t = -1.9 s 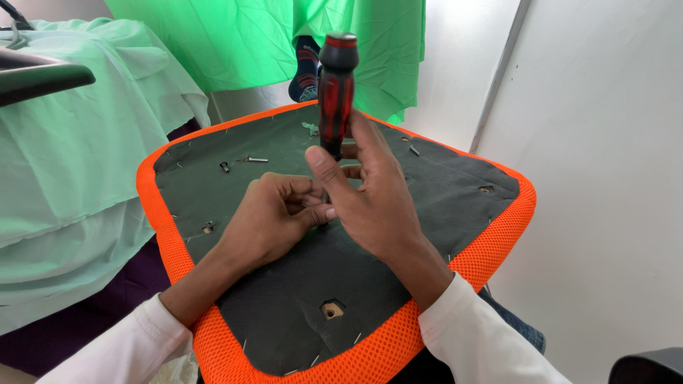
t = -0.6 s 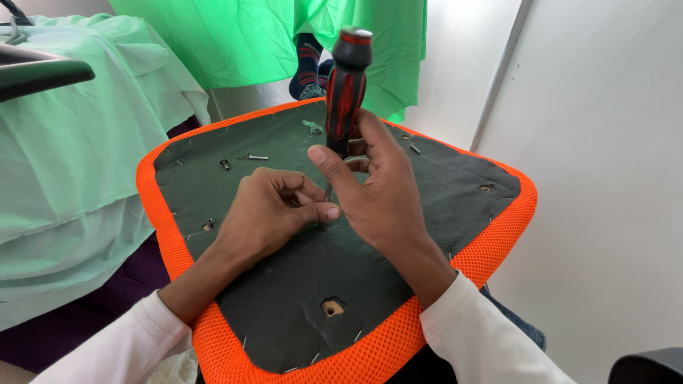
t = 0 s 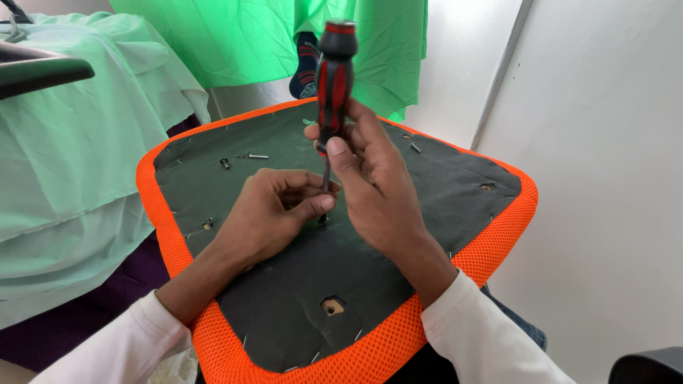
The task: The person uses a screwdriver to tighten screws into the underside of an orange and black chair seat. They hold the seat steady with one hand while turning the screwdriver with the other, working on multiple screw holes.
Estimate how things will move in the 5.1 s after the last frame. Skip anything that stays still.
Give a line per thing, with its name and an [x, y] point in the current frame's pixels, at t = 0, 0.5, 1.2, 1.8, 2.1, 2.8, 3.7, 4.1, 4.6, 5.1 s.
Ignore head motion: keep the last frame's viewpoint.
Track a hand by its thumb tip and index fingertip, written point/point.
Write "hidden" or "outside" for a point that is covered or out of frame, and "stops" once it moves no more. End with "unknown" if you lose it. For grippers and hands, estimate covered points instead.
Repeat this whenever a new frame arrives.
red and black screwdriver: [332, 109] [328, 108] [343, 109] [350, 115] [343, 110] [334, 104] [346, 118] [348, 116] [349, 114] [354, 112]
left hand: [336, 201]/[339, 190] [340, 210]/[342, 203] [338, 205]/[342, 191] [330, 214]/[320, 210] [341, 208]/[347, 195] [336, 207]/[335, 199] [332, 217]/[335, 213] stops
right hand: [326, 137]/[330, 92] [317, 151]/[332, 102] [332, 138]/[346, 86] [317, 148]/[335, 101] [329, 140]/[335, 100] [331, 137]/[342, 90] [304, 154]/[327, 105] [307, 152]/[328, 108] [306, 150]/[326, 111] [309, 146]/[329, 112]

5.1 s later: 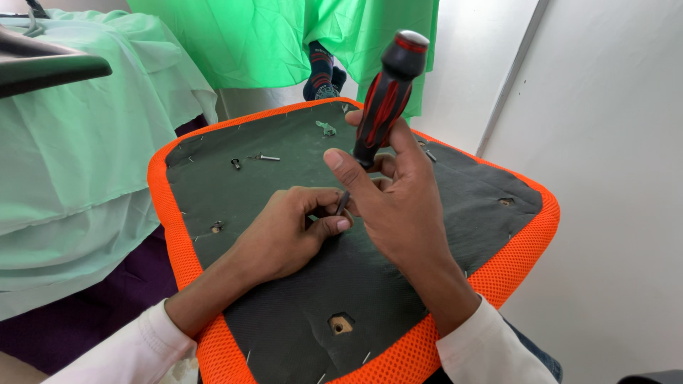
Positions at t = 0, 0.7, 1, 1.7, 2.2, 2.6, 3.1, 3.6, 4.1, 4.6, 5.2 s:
left hand: [347, 224]/[350, 218] [348, 227]/[356, 212] [346, 226]/[357, 210] [348, 227]/[355, 214] [343, 226]/[353, 212] [340, 227]/[348, 217] [347, 227]/[349, 218] [340, 236]/[347, 222] [335, 236]/[347, 222] [338, 235]/[348, 222] [338, 231]/[347, 219]
right hand: [330, 154]/[351, 120] [337, 154]/[356, 121] [341, 150]/[364, 113] [336, 150]/[359, 114] [337, 150]/[360, 116] [333, 152]/[364, 103] [331, 154]/[360, 100] [326, 160]/[346, 108] stops

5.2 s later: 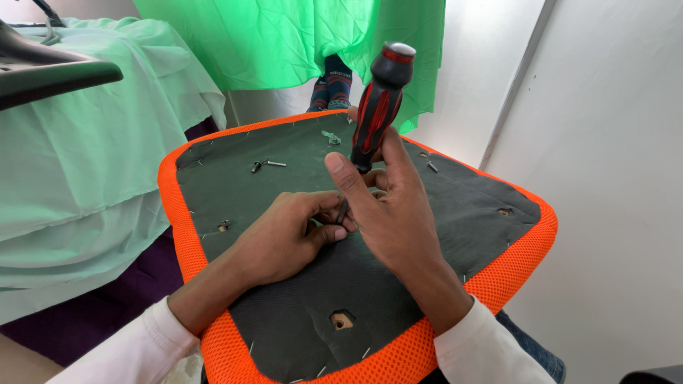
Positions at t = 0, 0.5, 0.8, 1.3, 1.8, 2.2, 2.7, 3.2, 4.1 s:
red and black screwdriver: [372, 127] [385, 127] [374, 117] [372, 122] [352, 117] stops
right hand: [332, 162]/[353, 113] [343, 151]/[385, 106] [356, 146]/[406, 94] [341, 157]/[372, 112] [341, 160]/[356, 113] [339, 160]/[356, 116] stops

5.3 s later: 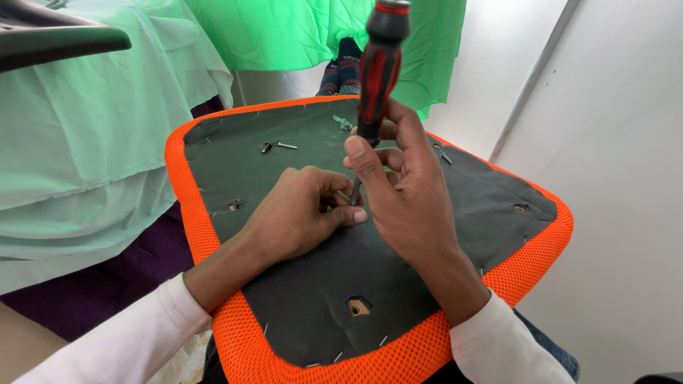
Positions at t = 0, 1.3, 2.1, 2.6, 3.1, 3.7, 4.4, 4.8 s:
red and black screwdriver: [374, 98] [377, 95] [385, 96] [380, 92] [381, 92] [374, 99] [371, 95] [392, 105]
left hand: [362, 217]/[350, 210] [365, 199]/[375, 183] [371, 205]/[369, 200] [373, 205]/[376, 197] [370, 202]/[381, 188] [363, 206]/[378, 195] [361, 208]/[374, 200] [363, 213]/[361, 203]
right hand: [350, 142]/[369, 99] [368, 138]/[389, 87] [359, 138]/[383, 92] [364, 132]/[381, 88] [364, 133]/[378, 86] [356, 137]/[371, 97] [359, 132]/[373, 95] [360, 134]/[377, 104]

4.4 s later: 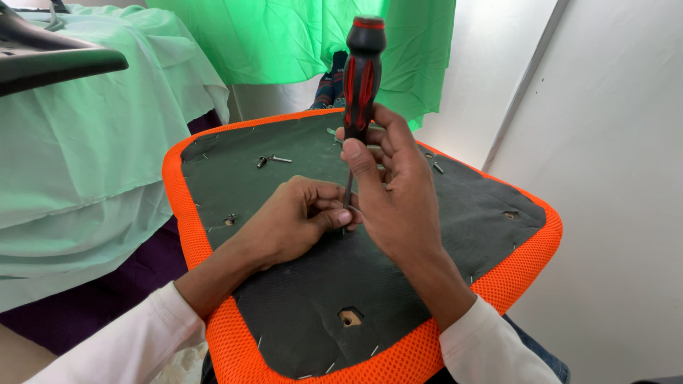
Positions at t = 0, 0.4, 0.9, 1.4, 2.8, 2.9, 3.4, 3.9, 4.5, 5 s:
red and black screwdriver: [359, 108] [379, 116] [379, 114] [377, 112] [371, 111] [372, 113] [366, 118] [368, 109] [384, 126] [386, 127]
left hand: [352, 216]/[366, 208] [355, 221]/[353, 211] [352, 233]/[359, 216] [359, 236]/[348, 211] [358, 219]/[360, 214] [354, 223]/[351, 214] [351, 226]/[343, 218] [353, 222]/[363, 209] [330, 213]/[332, 202] [337, 218]/[345, 210]
right hand: [347, 144]/[360, 107] [348, 145]/[365, 116] [349, 147]/[369, 114] [343, 149]/[381, 99] [340, 154]/[367, 104] [337, 155]/[365, 103] [334, 159]/[357, 114] [359, 146]/[381, 92] [371, 156]/[390, 107] [374, 154]/[396, 104]

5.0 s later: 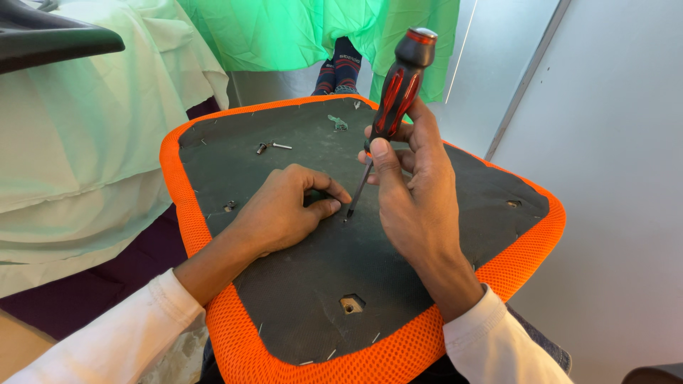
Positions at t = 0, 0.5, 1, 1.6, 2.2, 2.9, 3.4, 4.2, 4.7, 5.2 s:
red and black screwdriver: [390, 113] [370, 113] [373, 112] [373, 113] [367, 112] [358, 119] [358, 116] [362, 117] [361, 122] [374, 117]
left hand: [337, 207]/[344, 200] [342, 213]/[351, 208] [352, 213]/[355, 211] [351, 214]/[353, 209] [351, 212]/[355, 204] [352, 218]/[344, 211] [354, 219]/[346, 211] [352, 218]/[340, 212] [355, 219]/[344, 209] [356, 220]/[349, 210]
right hand: [376, 142]/[400, 90] [358, 147]/[382, 92] [357, 146]/[382, 105] [357, 142]/[378, 105] [360, 142]/[373, 97] [339, 156]/[356, 107] [339, 155]/[365, 95] [340, 157]/[353, 117] [334, 157]/[347, 127] [350, 146]/[362, 118]

